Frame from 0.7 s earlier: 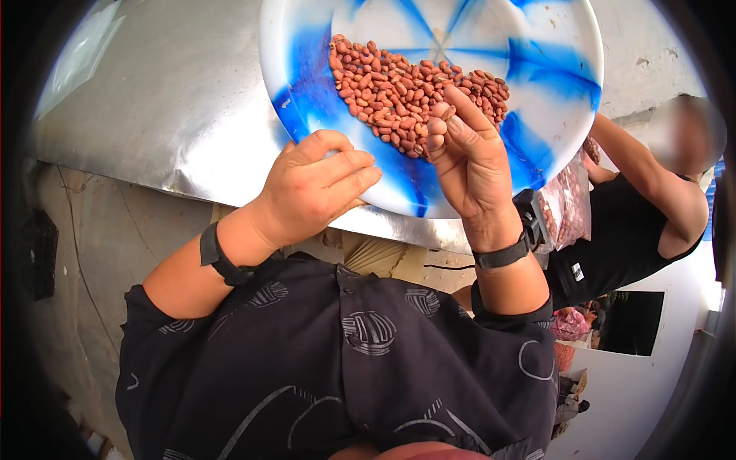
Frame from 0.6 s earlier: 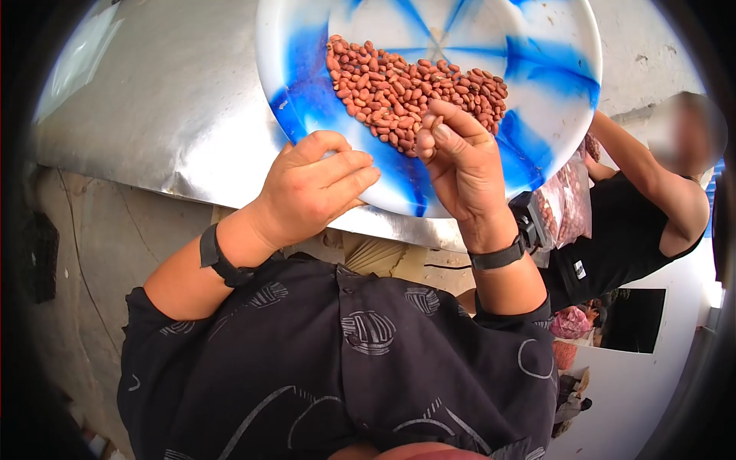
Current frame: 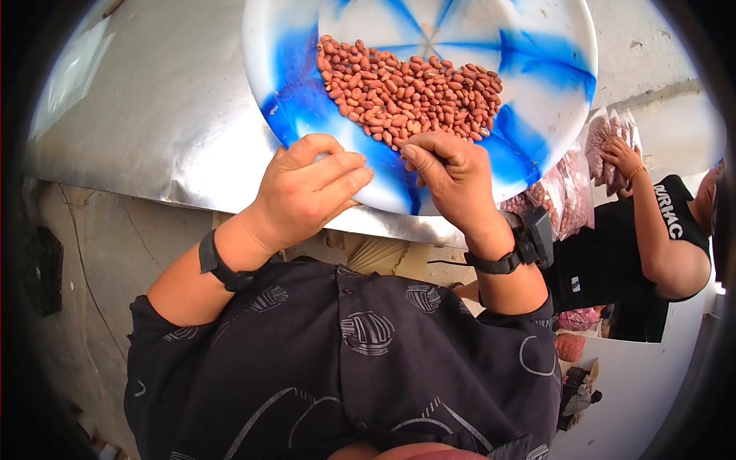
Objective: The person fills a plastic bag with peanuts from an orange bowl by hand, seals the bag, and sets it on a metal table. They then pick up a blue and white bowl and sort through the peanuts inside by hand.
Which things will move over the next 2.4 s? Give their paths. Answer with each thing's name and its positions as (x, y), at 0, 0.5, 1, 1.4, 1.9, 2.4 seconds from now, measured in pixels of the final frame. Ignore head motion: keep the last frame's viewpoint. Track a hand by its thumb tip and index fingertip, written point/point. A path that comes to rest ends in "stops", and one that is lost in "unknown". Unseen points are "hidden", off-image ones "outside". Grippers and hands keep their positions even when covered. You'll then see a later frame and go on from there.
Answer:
blue and white bowl of peanuts: (421, 64) (420, 63) (415, 63) (412, 63) (408, 66) (405, 70)
right hand: (404, 156)/(406, 151) (426, 153)/(422, 142) (431, 79)/(434, 73) (417, 67)/(412, 64) (404, 73)/(402, 70) (399, 73)/(395, 70)

